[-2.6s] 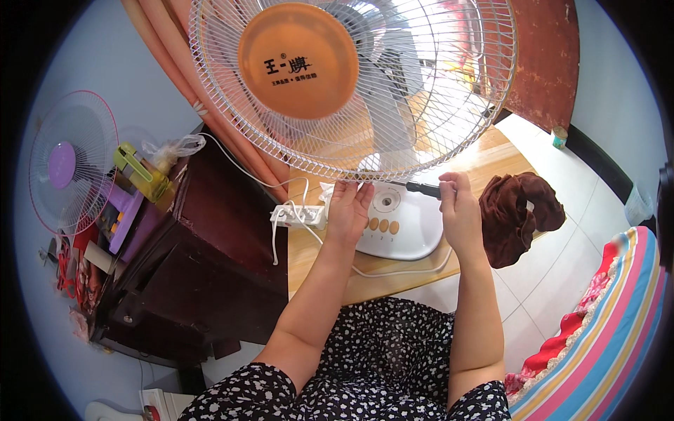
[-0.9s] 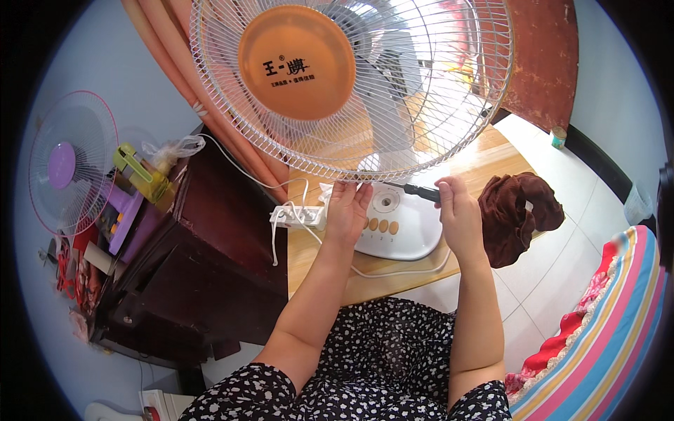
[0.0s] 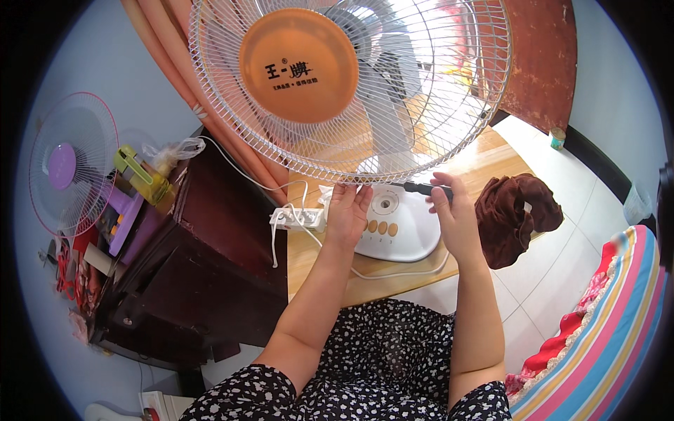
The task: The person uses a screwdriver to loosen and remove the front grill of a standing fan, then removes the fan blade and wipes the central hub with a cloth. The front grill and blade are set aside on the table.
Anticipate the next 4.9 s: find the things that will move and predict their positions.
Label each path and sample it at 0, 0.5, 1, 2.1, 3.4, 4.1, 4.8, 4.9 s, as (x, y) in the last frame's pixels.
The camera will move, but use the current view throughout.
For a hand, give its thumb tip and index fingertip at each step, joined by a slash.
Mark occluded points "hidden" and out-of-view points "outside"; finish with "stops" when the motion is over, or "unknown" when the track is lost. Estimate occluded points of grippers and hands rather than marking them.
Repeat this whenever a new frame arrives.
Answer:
white wire front fan grill with orange center: (299, 65) (298, 66) (300, 64) (296, 67) (313, 62) stops
right hand: (435, 190)/(434, 182) (435, 192)/(434, 179) (442, 188)/(439, 176) (437, 195)/(435, 188) (456, 179)/(459, 169) stops

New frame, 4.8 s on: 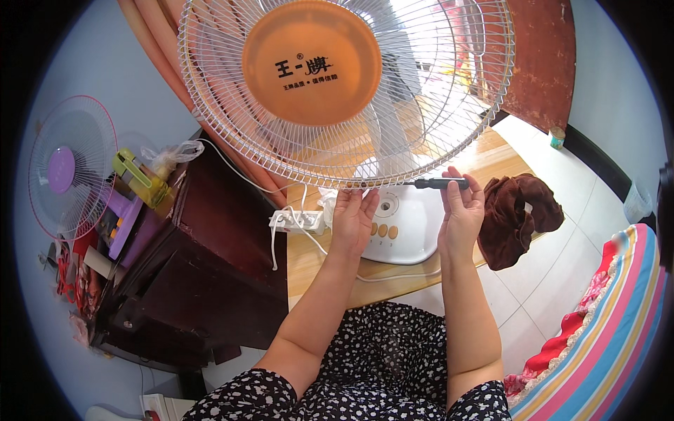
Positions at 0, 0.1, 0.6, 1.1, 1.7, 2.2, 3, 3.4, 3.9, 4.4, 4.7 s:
white wire front fan grill with orange center: (312, 63) (312, 64) (312, 63) (312, 63) (311, 63) (310, 64) (305, 63) (305, 64) (305, 64) (331, 56) (346, 48)
left hand: (356, 188)/(355, 181) (355, 189)/(355, 182) (355, 189)/(354, 178) (356, 189)/(354, 181) (354, 189)/(354, 179) (355, 188)/(355, 181) (359, 188)/(362, 181) (360, 188)/(364, 182) (361, 189)/(364, 184) (369, 193)/(371, 185) (370, 193)/(373, 185)

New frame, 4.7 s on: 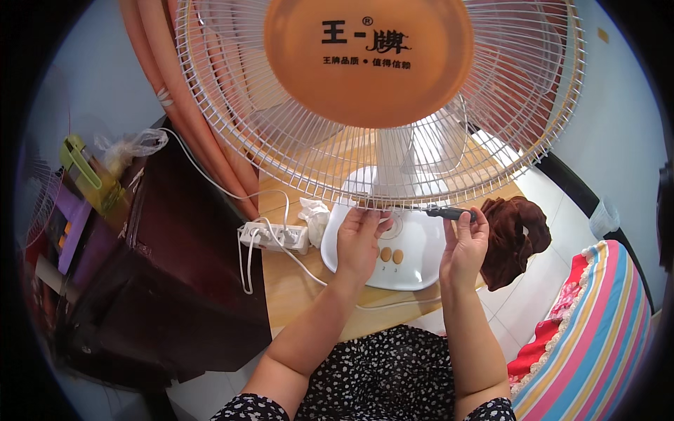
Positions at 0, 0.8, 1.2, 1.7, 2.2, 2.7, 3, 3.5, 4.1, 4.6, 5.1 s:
black-handled screwdriver: (436, 212) (435, 216) (435, 214) (435, 216) (436, 216) (434, 215) (433, 216) (438, 213) (457, 254) (439, 255) (444, 224)
white wire front fan grill with orange center: (369, 40) (375, 35) (382, 34) (387, 37) (382, 37) (375, 35) (373, 38) (377, 39) (380, 39) (397, 41) (380, 37)
left hand: (372, 212)/(376, 203) (372, 211)/(376, 203) (383, 209)/(393, 207) (390, 207)/(399, 203) (387, 206)/(393, 199) (381, 207)/(384, 197) (376, 205)/(379, 193) (365, 203)/(370, 195) (369, 204)/(376, 200) (376, 210)/(384, 207) (391, 219)/(396, 215)
right hand: (469, 213)/(472, 208) (468, 225)/(473, 215) (468, 229)/(474, 215) (476, 223)/(462, 215) (479, 218)/(468, 210) (475, 220)/(465, 213) (475, 217)/(463, 213) (469, 221)/(475, 205) (488, 226)/(485, 220) (472, 218)/(462, 225) (484, 223)/(473, 220)

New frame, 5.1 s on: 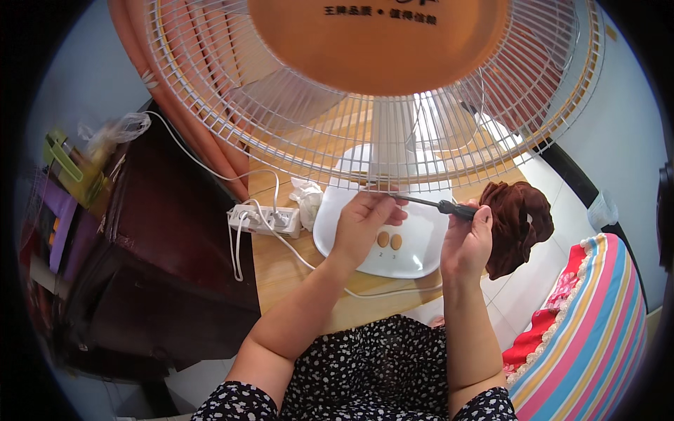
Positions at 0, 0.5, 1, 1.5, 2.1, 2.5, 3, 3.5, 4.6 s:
black-handled screwdriver: (447, 207) (442, 204) (438, 201) (435, 201) (428, 201) (431, 202) (432, 201) (426, 209) (429, 209)
white wire front fan grill with orange center: (379, 5) (289, 6) outside outside outside outside outside outside outside
left hand: (390, 201)/(395, 196) (364, 191)/(370, 188) (352, 189)/(361, 182) (346, 186)/(355, 181) (344, 184)/(352, 179) (346, 184)/(354, 179) (362, 190)/(361, 177) stops
right hand: (489, 208)/(478, 204) (480, 209)/(470, 207) (474, 204)/(468, 200) (467, 206)/(466, 199) (448, 215)/(454, 204) (462, 213)/(455, 204) (460, 211)/(456, 202) (462, 203)/(447, 210) (451, 211)/(453, 203)

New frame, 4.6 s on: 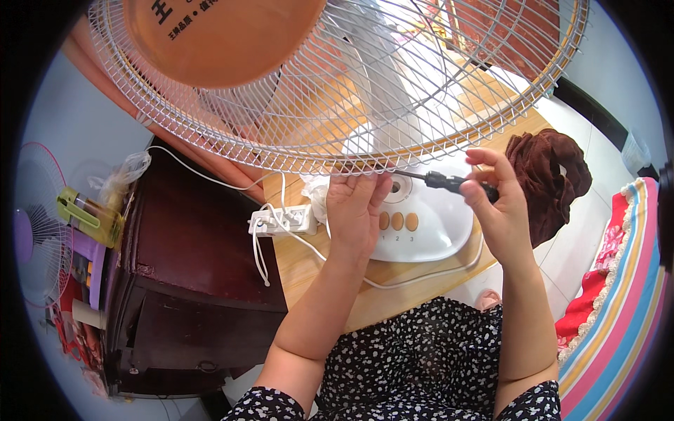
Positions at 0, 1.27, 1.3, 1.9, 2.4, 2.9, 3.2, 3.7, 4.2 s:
black-handled screwdriver: (436, 180) (436, 176) (436, 177) (438, 179) (512, 157) (484, 164) (485, 164) (489, 176) (489, 176)
white wire front fan grill with orange center: (224, 6) (228, 6) (228, 6) (233, 6) (239, 7) (256, 2) outside (279, 7) (303, 3)
left hand: (369, 172)/(360, 155) (367, 172)/(357, 157) (367, 172)/(357, 156) (367, 172)/(359, 156) (358, 171)/(356, 158) (361, 171)/(363, 158) (351, 171)/(350, 155) (222, 159)/(246, 134) (231, 135)/(229, 132)
right hand: (465, 178)/(466, 167) (463, 180)/(466, 160) (463, 184)/(464, 166) (468, 196)/(459, 174) (522, 172)/(519, 161) (496, 180)/(495, 166) (494, 180)/(494, 170) (584, 92)/(575, 57) (528, 44)/(557, 29)

